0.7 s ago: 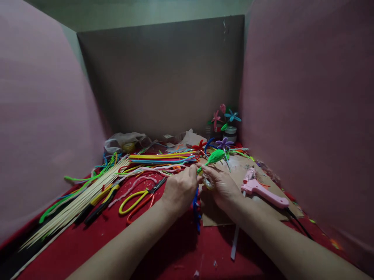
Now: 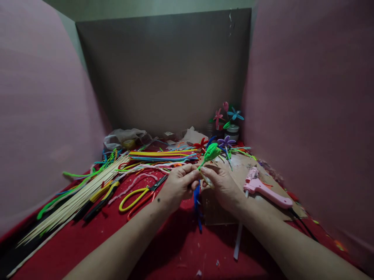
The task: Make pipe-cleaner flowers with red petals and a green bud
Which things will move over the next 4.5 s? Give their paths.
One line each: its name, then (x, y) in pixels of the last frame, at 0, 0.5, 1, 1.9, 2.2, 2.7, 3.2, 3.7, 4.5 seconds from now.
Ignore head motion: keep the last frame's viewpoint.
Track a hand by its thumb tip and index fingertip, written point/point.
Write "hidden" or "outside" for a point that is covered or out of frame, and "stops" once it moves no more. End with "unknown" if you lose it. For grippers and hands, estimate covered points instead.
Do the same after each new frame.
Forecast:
small roll of clear tape: (207, 180) (208, 182) (205, 181) (205, 183) (203, 185) (201, 189) (204, 182) (203, 182) (201, 182)

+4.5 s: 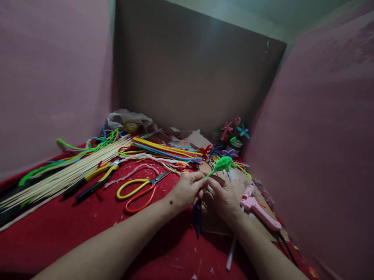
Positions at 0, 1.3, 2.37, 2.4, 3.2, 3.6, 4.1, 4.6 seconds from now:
left hand: (211, 179)/(208, 190) (213, 179)/(210, 186) (204, 183)/(209, 185) (205, 182)/(209, 185) (211, 185)/(209, 188) (205, 183)/(206, 189) (211, 180)/(211, 186) (211, 185)/(209, 189)
right hand: (208, 179)/(203, 173) (208, 180)/(204, 172) (208, 179)/(205, 175) (208, 179)/(205, 175) (210, 178)/(209, 177) (209, 179)/(203, 177) (210, 179)/(203, 176) (211, 178)/(208, 178)

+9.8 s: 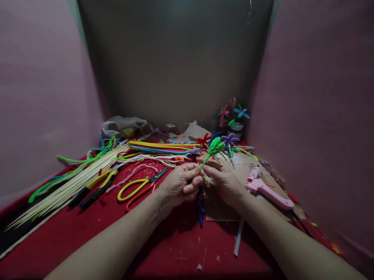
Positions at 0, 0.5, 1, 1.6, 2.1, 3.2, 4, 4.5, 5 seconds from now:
left hand: (203, 168)/(203, 175) (202, 175)/(203, 179) (206, 170)/(202, 177) (201, 176)/(203, 178) (203, 172)/(206, 179) (203, 169)/(202, 177) (201, 174)/(201, 172) (199, 173)/(201, 174) (203, 170)/(204, 177)
right hand: (203, 167)/(199, 164) (204, 167)/(203, 170) (204, 167)/(203, 171) (205, 166)/(202, 171) (205, 167)/(201, 172) (203, 166)/(197, 167) (205, 167)/(203, 169) (203, 168)/(201, 171) (203, 166)/(194, 166)

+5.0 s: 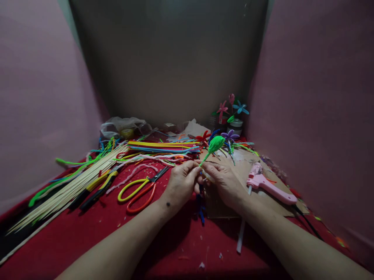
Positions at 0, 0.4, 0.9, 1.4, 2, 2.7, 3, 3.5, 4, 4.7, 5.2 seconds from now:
green pipe-cleaner bud on a stem: (215, 145) (218, 143) (221, 145) (214, 144) (222, 149) (216, 145) (218, 144) (224, 148) (223, 149) (219, 145) (215, 144)
right hand: (203, 164)/(194, 164) (204, 166)/(198, 161) (205, 163)/(201, 162) (204, 166)/(199, 163) (204, 165)/(203, 168) (202, 167)/(198, 170) (205, 165)/(198, 162) (207, 164)/(204, 167) (206, 165)/(202, 168) (204, 166)/(200, 169) (204, 165)/(198, 164)

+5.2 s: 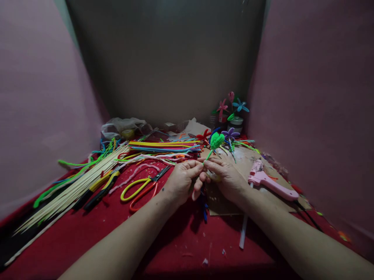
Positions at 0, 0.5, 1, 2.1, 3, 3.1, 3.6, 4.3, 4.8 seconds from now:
green pipe-cleaner bud on a stem: (216, 142) (221, 138) (224, 140) (233, 130) (222, 138) (219, 141) (215, 143) (225, 139) (221, 139)
blue pipe-cleaner leaf: (204, 203) (204, 203) (204, 203) (204, 203) (199, 155) (204, 155) (208, 155) (217, 145) (213, 145)
small roll of clear tape: (213, 175) (214, 174) (215, 172) (223, 163) (221, 170) (220, 172) (216, 173) hidden hidden
left hand: (208, 164)/(205, 174) (208, 164)/(208, 173) (209, 168)/(208, 175) (203, 167)/(198, 177) (199, 155)/(194, 158) (204, 156)/(198, 159) (209, 158)/(205, 160) (210, 166)/(212, 169) (206, 165)/(210, 168)
right hand: (205, 163)/(199, 162) (208, 163)/(206, 161) (209, 160)/(210, 165) (218, 152)/(214, 153) (213, 161)/(209, 163) (210, 165)/(207, 166) (206, 170)/(206, 173) (211, 159)/(208, 160) (208, 160)/(206, 166)

